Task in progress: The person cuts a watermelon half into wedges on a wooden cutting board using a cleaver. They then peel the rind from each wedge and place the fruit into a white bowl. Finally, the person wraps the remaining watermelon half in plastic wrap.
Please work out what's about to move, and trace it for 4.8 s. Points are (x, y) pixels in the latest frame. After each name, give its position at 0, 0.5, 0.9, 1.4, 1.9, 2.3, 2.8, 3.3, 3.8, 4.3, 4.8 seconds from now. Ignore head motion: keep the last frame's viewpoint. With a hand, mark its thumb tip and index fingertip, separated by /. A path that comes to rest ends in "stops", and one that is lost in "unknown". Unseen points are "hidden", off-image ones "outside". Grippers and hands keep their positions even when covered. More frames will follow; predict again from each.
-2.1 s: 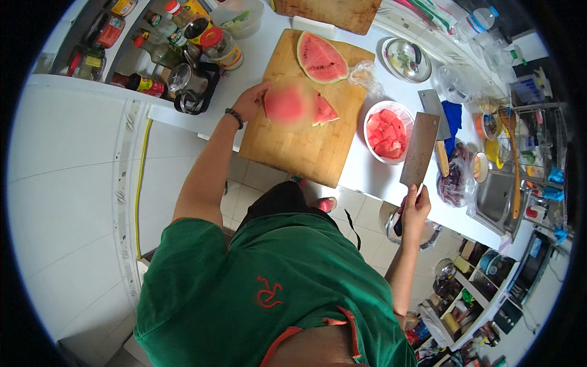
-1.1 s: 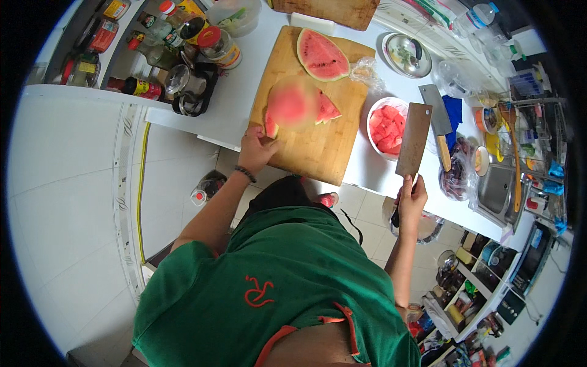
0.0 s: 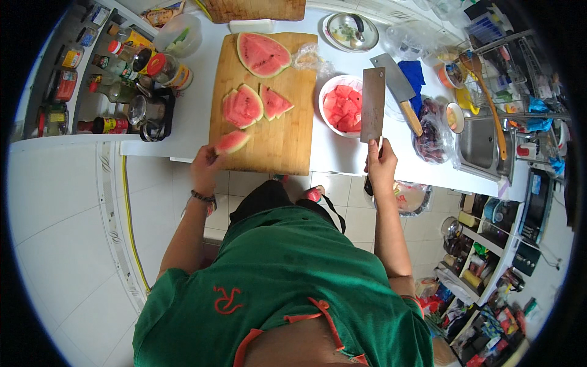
black-handled cleaver: (372, 117) (367, 107) (370, 118) (356, 107) (354, 114) (364, 116) (376, 119) (423, 139) (383, 124) (372, 120) (369, 120)
narrow watermelon wedge: (232, 142) (334, 101) (337, 102) (340, 98) (338, 99) (334, 100) (338, 102) (395, 191) hidden hidden hidden
left hand: (225, 151)/(221, 143) (328, 106)/(330, 96) (333, 103)/(334, 93) (340, 102)/(339, 92) (337, 100)/(338, 91) (327, 98)/(329, 89) (325, 103)/(327, 92) (395, 199)/(391, 191) (256, 123)/(256, 121) (263, 88)/(266, 86) (268, 100)/(272, 93)
right hand: (371, 141)/(372, 149) (365, 140)/(369, 142) (369, 135)/(364, 142) (359, 137)/(365, 140) (358, 139)/(362, 145) (365, 143)/(367, 148) (377, 148)/(382, 153) (419, 166)/(416, 176) (386, 150)/(384, 159) (374, 145)/(373, 156) (371, 144)/(369, 153)

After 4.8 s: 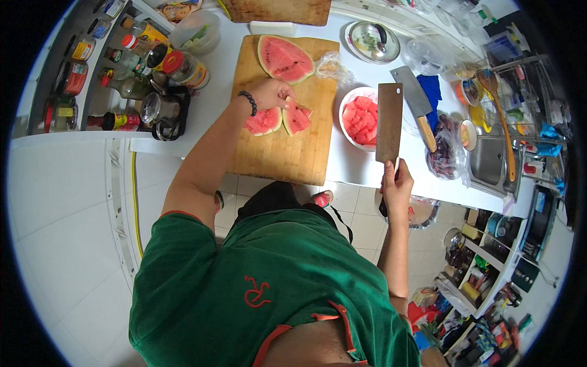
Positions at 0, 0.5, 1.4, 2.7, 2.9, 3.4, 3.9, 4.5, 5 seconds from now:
black-handled cleaver: (388, 136) (384, 128) (384, 138) (387, 141) (394, 152) (387, 152) (383, 150) (393, 146) (456, 180)
triangular watermelon wedge: (295, 119) (347, 116) (367, 112) (367, 113) (370, 112) (371, 113) (376, 120) (372, 114) (410, 197)
left hand: (286, 107)/(291, 99) (334, 104)/(335, 96) (367, 108)/(365, 98) (362, 103)/(362, 96) (357, 100)/(356, 92) (357, 107)/(355, 98) (365, 117)/(366, 110) (365, 111)/(366, 104) (406, 187)/(404, 181)
right hand: (388, 160)/(386, 168) (382, 159)/(382, 165) (385, 154)/(377, 162) (388, 162)/(384, 170) (399, 163)/(390, 174) (396, 164)/(386, 173) (383, 165)/(375, 172) (389, 170)/(391, 175) (447, 203)/(439, 212)

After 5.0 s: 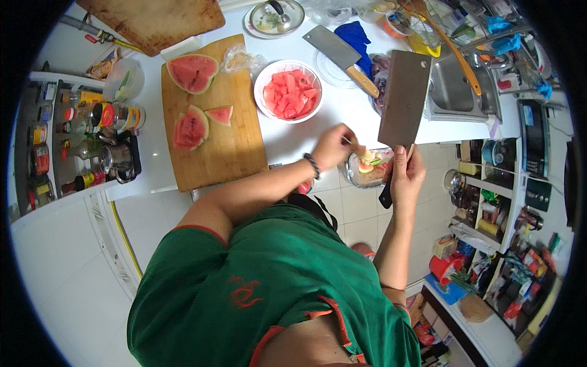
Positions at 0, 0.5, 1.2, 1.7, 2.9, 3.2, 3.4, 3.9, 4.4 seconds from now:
black-handled cleaver: (400, 115) (346, 100) (321, 103) (297, 98) (306, 110) (319, 108) (340, 109) (392, 112) (322, 94)
small triangular watermelon wedge: (220, 115) (220, 115) (238, 109) (249, 93) (275, 91) (271, 89) (276, 99) (368, 157) hidden
left hand: (356, 144)/(352, 138) (238, 128)/(230, 114) (234, 112)/(232, 104) (246, 93)/(241, 87) (272, 91)/(267, 87) (267, 90)/(262, 86) (272, 99)/(269, 95) (367, 164)/(359, 157) (204, 134)/(195, 125)
right hand: (398, 144)/(394, 157) (353, 129)/(355, 143) (326, 124)/(328, 133) (305, 130)/(312, 133) (308, 131)/(309, 136) (322, 128)/(322, 137) (345, 128)/(344, 139) (399, 137)/(392, 148) (335, 114)/(335, 127)

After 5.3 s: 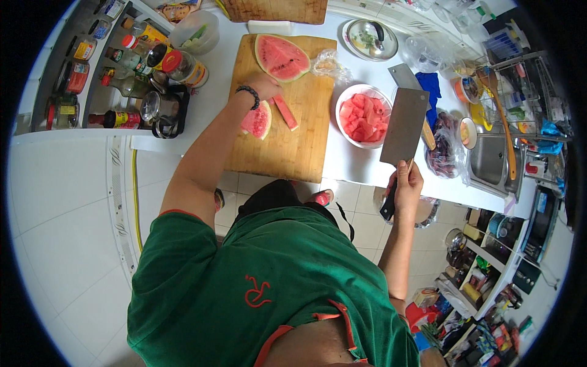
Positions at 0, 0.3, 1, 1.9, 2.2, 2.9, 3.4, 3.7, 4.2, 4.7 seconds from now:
black-handled cleaver: (402, 139) (401, 139) (390, 136) (389, 134) (383, 143) (389, 137) (390, 147) (376, 139) (388, 143) (382, 147)
broad watermelon slice: (285, 112) (300, 122) (318, 128) (358, 108) stops
left hand: (280, 92)/(277, 93) (293, 104)/(294, 105) (304, 121)/(308, 113) (355, 108)/(351, 97) (355, 107)/(353, 97) (356, 103)/(355, 93) (357, 105)/(356, 96) (363, 107)/(361, 97) (356, 103)/(357, 94) (359, 106)/(361, 99)
right hand: (403, 159)/(397, 169) (403, 158)/(396, 168) (388, 157)/(386, 163) (384, 171)/(388, 168) (379, 170)/(379, 172) (382, 172)/(388, 170) (385, 172)/(381, 176) (375, 172)/(381, 173) (383, 172)/(382, 174) (381, 171)/(376, 179)

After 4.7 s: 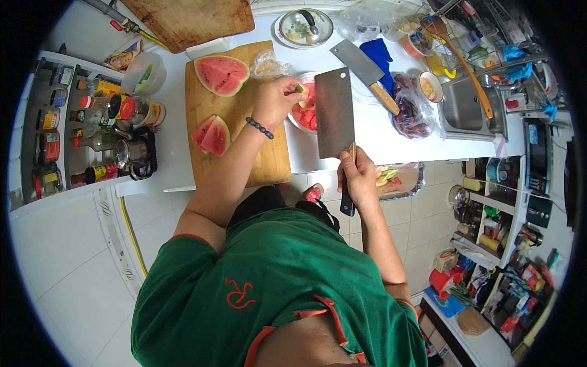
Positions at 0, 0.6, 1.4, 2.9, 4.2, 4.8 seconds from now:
black-handled cleaver: (337, 128) (342, 136) (338, 133) (337, 130) (374, 121) (348, 110)
left hand: (304, 95)/(303, 88) (303, 94)/(300, 87) (306, 102)/(308, 93) (297, 97)/(298, 91) (282, 154)/(278, 144) (230, 147)/(224, 151)
right hand: (342, 151)/(340, 160) (356, 148)/(350, 158) (345, 148)/(341, 159) (343, 154)/(344, 158) (381, 150)/(381, 158) (354, 132)/(355, 137)

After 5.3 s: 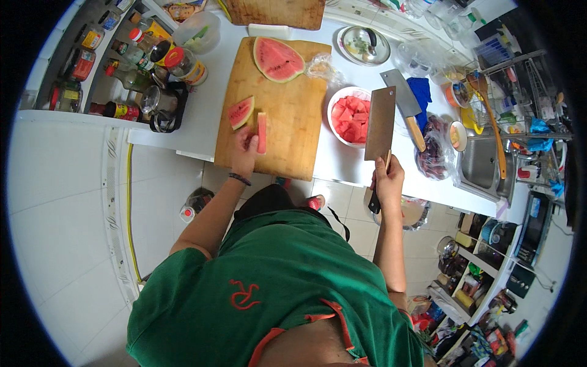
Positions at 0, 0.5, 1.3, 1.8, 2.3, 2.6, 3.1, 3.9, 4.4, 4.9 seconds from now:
black-handled cleaver: (379, 137) (378, 138) (377, 140) (376, 138) (373, 135) (375, 132) (370, 139) (381, 127) (364, 124) (361, 134)
seeded watermelon slice: (261, 133) (280, 134) (282, 143) (280, 144) (282, 142) (322, 115) (354, 106) (353, 103) stops
left hand: (256, 138)/(250, 129) (275, 130)/(272, 114) (266, 148)/(275, 128) (266, 151)/(271, 128) (272, 138)/(270, 126) (311, 115)/(313, 101) (347, 106)/(351, 93) stops
right hand: (378, 157)/(377, 162) (376, 158)/(374, 164) (374, 160)/(373, 166) (372, 159)/(371, 164) (370, 155)/(369, 159) (371, 154)/(369, 158) (368, 157)/(365, 162) (374, 156)/(370, 161) (358, 155)/(365, 160) (359, 156)/(359, 162)

